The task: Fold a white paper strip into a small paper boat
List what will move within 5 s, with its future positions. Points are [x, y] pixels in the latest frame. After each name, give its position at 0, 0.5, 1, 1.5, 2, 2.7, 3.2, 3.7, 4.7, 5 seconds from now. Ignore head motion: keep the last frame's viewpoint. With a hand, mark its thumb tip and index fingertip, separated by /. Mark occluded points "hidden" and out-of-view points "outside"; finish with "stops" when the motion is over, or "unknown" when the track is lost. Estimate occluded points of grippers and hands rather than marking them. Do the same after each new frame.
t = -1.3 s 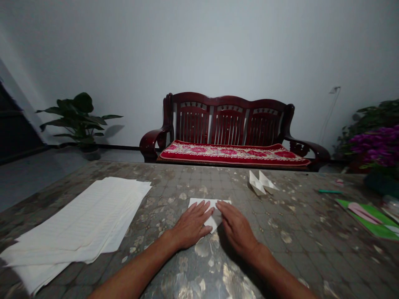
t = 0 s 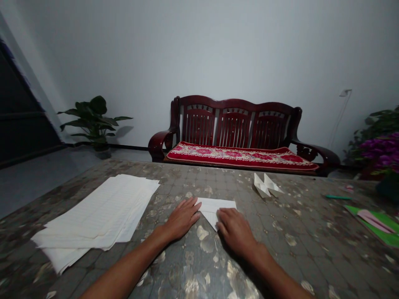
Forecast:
folded white paper: [214, 210] [212, 208] [215, 196] [218, 203] [214, 210] [216, 214] [216, 215] stops
left hand: [198, 215]/[201, 205] [198, 197]/[194, 188] [215, 193]/[212, 188] [211, 201]/[200, 189] [202, 209]/[201, 190] [211, 214]/[212, 196] [210, 210]/[210, 200] [204, 208]/[205, 210] [201, 214]/[202, 213] [200, 217]/[203, 214]
right hand: [220, 222]/[217, 214] [212, 226]/[214, 209] [220, 206]/[216, 202] [225, 207]/[224, 201] [217, 228]/[213, 210] [225, 210]/[221, 202] [224, 213]/[221, 203] [232, 206]/[229, 207] [232, 210]/[231, 212] [232, 211]/[231, 213]

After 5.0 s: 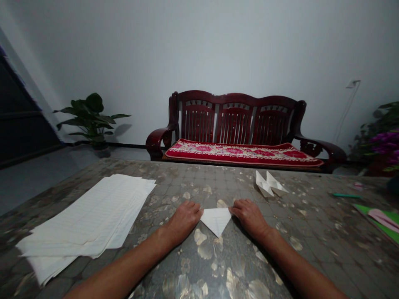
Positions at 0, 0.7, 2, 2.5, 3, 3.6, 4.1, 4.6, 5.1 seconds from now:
folded white paper: [216, 219] [218, 219] [211, 218] [216, 219] [216, 224] [215, 207] [215, 206] [213, 210] [215, 210]
left hand: [198, 218]/[201, 216] [215, 232]/[212, 214] [204, 231]/[207, 213] [203, 212]/[205, 209] [205, 225]/[203, 217] [204, 208]/[203, 213] [207, 230]/[214, 214] [200, 234]/[205, 212] [196, 218]/[199, 205]
right hand: [232, 212]/[231, 214] [233, 213]/[230, 214] [214, 222]/[214, 207] [225, 219]/[225, 205] [229, 217]/[225, 206] [228, 211]/[221, 209] [210, 234]/[211, 211] [220, 230]/[221, 209] [234, 214]/[233, 205]

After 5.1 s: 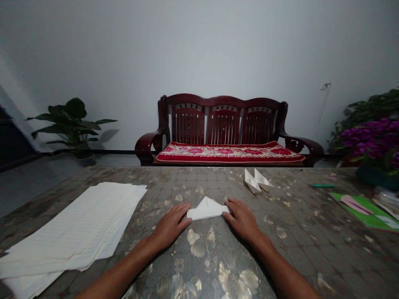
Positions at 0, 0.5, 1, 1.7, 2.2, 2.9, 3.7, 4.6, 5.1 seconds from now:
folded white paper: [207, 210] [211, 211] [210, 210] [209, 202] [212, 204] [203, 201] [199, 201] stops
left hand: [188, 220]/[191, 207] [198, 218]/[200, 202] [203, 215]/[204, 198] [189, 206]/[197, 209] [209, 214]/[210, 211] [208, 222]/[212, 215] [211, 218]/[210, 220] [211, 214]/[210, 216] [209, 216]/[213, 217]
right hand: [225, 212]/[224, 204] [226, 214]/[224, 202] [226, 214]/[222, 202] [230, 213]/[223, 198] [227, 205]/[222, 194] [223, 210]/[216, 211] [220, 212]/[214, 212] [218, 215]/[216, 200] [219, 213]/[217, 200]

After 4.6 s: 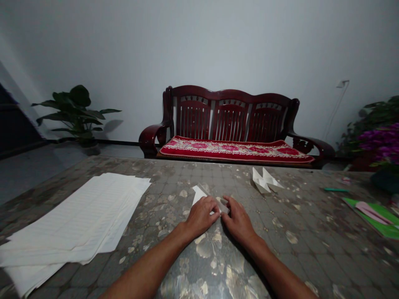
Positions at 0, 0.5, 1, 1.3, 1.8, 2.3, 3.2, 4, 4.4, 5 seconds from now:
folded white paper: [202, 196] [202, 197] [205, 200] [207, 200] [205, 200] [205, 199] [202, 199] [210, 209] [210, 233] [212, 239]
left hand: [217, 212]/[216, 214] [215, 214]/[219, 215] [210, 223]/[220, 217] [212, 221]/[220, 217] [212, 221]/[218, 220] [216, 219]/[219, 204] [209, 219]/[216, 213] [210, 191]/[210, 194] [215, 214]/[214, 214] [218, 214]/[216, 216]
right hand: [224, 214]/[223, 198] [225, 212]/[223, 198] [224, 212]/[222, 198] [227, 213]/[225, 201] [225, 219]/[220, 215] [226, 219]/[219, 217] [222, 216]/[221, 219] [216, 218]/[211, 208] [222, 205]/[221, 207] [222, 210]/[221, 209]

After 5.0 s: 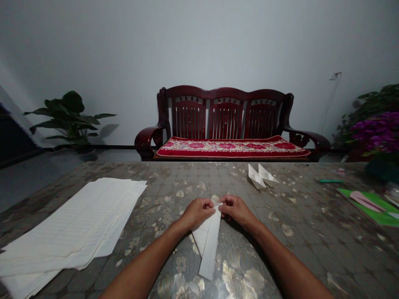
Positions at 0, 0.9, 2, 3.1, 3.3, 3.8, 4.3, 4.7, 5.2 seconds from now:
folded white paper: [208, 237] [209, 239] [211, 242] [214, 233] [209, 225] [197, 208] [195, 208] [198, 203] [209, 199]
left hand: [214, 212]/[213, 214] [216, 209]/[211, 215] [212, 211]/[211, 216] [215, 204]/[211, 207] [205, 199]/[203, 202] [189, 191]/[189, 194] [188, 192]/[187, 194] [188, 186]/[186, 184] [202, 210]/[211, 198]
right hand: [218, 208]/[217, 207] [220, 208]/[219, 210] [223, 200]/[226, 209] [214, 202]/[216, 213] [219, 202]/[220, 211] [219, 223]/[213, 210] [214, 226]/[208, 215] [215, 213]/[210, 206] [218, 210]/[216, 202]

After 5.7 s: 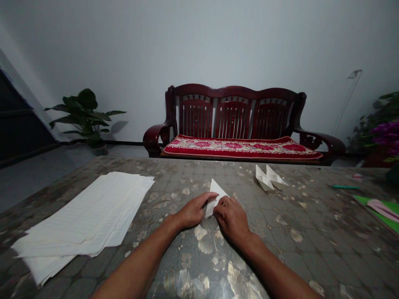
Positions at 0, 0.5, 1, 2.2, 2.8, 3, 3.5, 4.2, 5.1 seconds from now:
folded white paper: [216, 196] [215, 195] [215, 194] [216, 196] [217, 196] [216, 197] [216, 199] [214, 197] [202, 194]
left hand: [200, 213]/[218, 197] [204, 223]/[211, 202] [204, 215]/[209, 205] [201, 212]/[205, 207] [201, 219]/[208, 215] [199, 221]/[206, 218] [204, 219]/[205, 218] [201, 213]/[207, 210] [196, 191]/[198, 193]
right hand: [217, 212]/[214, 215] [213, 209]/[214, 211] [214, 207]/[215, 212] [220, 209]/[213, 196] [216, 214]/[207, 211] [221, 211]/[211, 208] [228, 198]/[227, 190] [223, 207]/[216, 202] [216, 189]/[210, 176]

